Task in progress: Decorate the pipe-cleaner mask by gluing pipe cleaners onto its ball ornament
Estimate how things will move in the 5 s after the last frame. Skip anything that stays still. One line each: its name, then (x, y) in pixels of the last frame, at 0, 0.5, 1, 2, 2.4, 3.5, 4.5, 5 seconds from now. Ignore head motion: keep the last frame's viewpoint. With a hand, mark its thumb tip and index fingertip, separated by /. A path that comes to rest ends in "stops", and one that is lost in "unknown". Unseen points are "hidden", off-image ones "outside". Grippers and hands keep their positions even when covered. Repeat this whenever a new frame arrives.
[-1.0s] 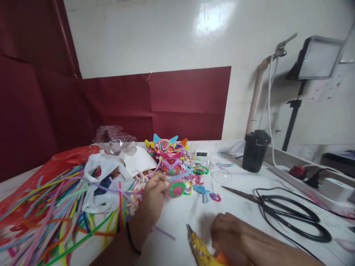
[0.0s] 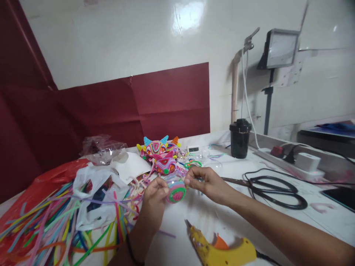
clear ball ornament wrapped with pink, green and blue pipe cleaners: (176, 190) (178, 190) (177, 188) (180, 188) (180, 195) (179, 195) (181, 193) (183, 176)
left hand: (169, 190)/(165, 190) (171, 188)/(166, 190) (168, 186)/(163, 189) (170, 189)/(171, 181) (177, 189)/(175, 186) (177, 192)/(173, 188) (179, 191)/(173, 188) (182, 174)/(175, 170)
right hand: (183, 181)/(189, 186) (184, 183)/(190, 185) (181, 181)/(189, 184) (182, 181)/(185, 176) (178, 192)/(183, 183) (188, 189)/(193, 187) (185, 187)/(190, 188) (188, 170)/(192, 173)

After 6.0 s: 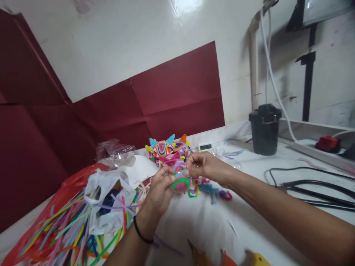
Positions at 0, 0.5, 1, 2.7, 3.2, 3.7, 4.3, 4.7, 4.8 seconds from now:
yellow hot glue gun: (221, 261) (221, 261) (221, 261) hidden (205, 220) (206, 217) stops
clear ball ornament wrapped with pink, green and blue pipe cleaners: (180, 181) (181, 181) (182, 182) (170, 174) (181, 177) stops
left hand: (177, 177)/(172, 173) (179, 178)/(173, 173) (179, 178)/(173, 174) (166, 169)/(161, 168) (178, 177)/(171, 174) (183, 178)/(174, 176) stops

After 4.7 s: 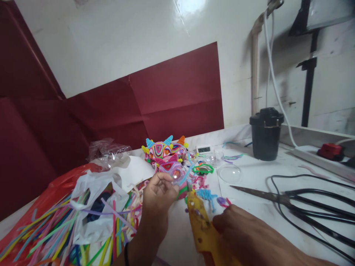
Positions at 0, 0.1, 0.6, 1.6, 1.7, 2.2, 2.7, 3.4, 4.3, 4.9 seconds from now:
yellow hot glue gun: (204, 229) (203, 229) (204, 230) (206, 231) (206, 231) (202, 242) (202, 249) (203, 263) stops
clear ball ornament wrapped with pink, green and blue pipe cleaners: (179, 183) (179, 183) (179, 184) (179, 184) (179, 184) (173, 184) (172, 185) (180, 186) (182, 187) (183, 189)
left hand: (179, 185)/(171, 183) (178, 185)/(171, 183) (178, 185)/(171, 183) (179, 184)/(170, 182) (178, 184)/(170, 182) (168, 178)/(163, 175) (167, 178)/(163, 178) (177, 182)/(169, 180) (178, 184)/(172, 181) (179, 185)/(174, 182)
right hand: (216, 258)/(210, 251) (216, 258)/(209, 251) (219, 258)/(207, 249) (225, 262)/(208, 229) (223, 259)/(207, 231) (222, 257)/(212, 265) unknown

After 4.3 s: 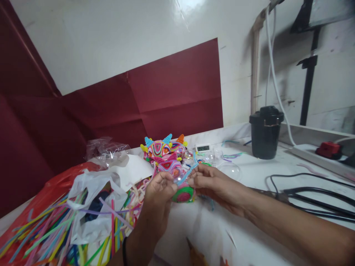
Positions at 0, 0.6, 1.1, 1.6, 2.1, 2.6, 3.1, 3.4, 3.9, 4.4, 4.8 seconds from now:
clear ball ornament wrapped with pink, green and blue pipe cleaners: (182, 187) (183, 189) (182, 189) (183, 190) (184, 191) (201, 171) (196, 173) (195, 173) (194, 171) (196, 172) (199, 173)
left hand: (178, 183)/(172, 181) (179, 185)/(173, 181) (180, 187)/(173, 182) (180, 188)/(174, 182) (181, 187)/(176, 182) (196, 166)/(188, 160) (194, 168)/(186, 163) (192, 167)/(184, 161) (190, 168)/(183, 162) (192, 167)/(184, 162) (197, 170)/(187, 165)
right hand: (187, 183)/(192, 177) (188, 184)/(191, 179) (186, 187)/(192, 180) (188, 188)/(193, 181) (189, 187)/(193, 181) (208, 166)/(210, 160) (203, 168)/(206, 162) (201, 167)/(206, 160) (203, 162)/(205, 159) (211, 151)/(216, 154) (206, 162)/(208, 162)

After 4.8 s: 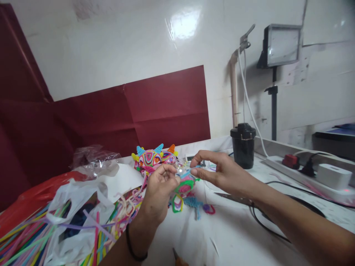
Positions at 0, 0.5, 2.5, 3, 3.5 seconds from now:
clear ball ornament wrapped with pink, green and blue pipe cleaners: (184, 181) (184, 180) (164, 171) (155, 163) (162, 166)
left hand: (183, 178)/(175, 174) (181, 178)/(174, 173) (159, 163)/(159, 162) (149, 158)/(150, 156) (155, 159)/(154, 158)

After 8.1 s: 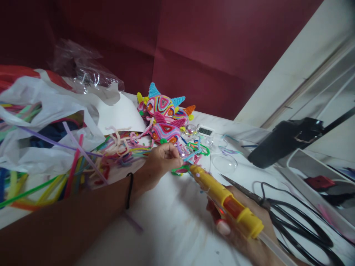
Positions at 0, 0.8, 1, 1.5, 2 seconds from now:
right hand: (215, 220)/(215, 214) (216, 216)/(214, 209) (217, 215)/(215, 209) (219, 214)/(214, 208) (215, 219)/(216, 211)

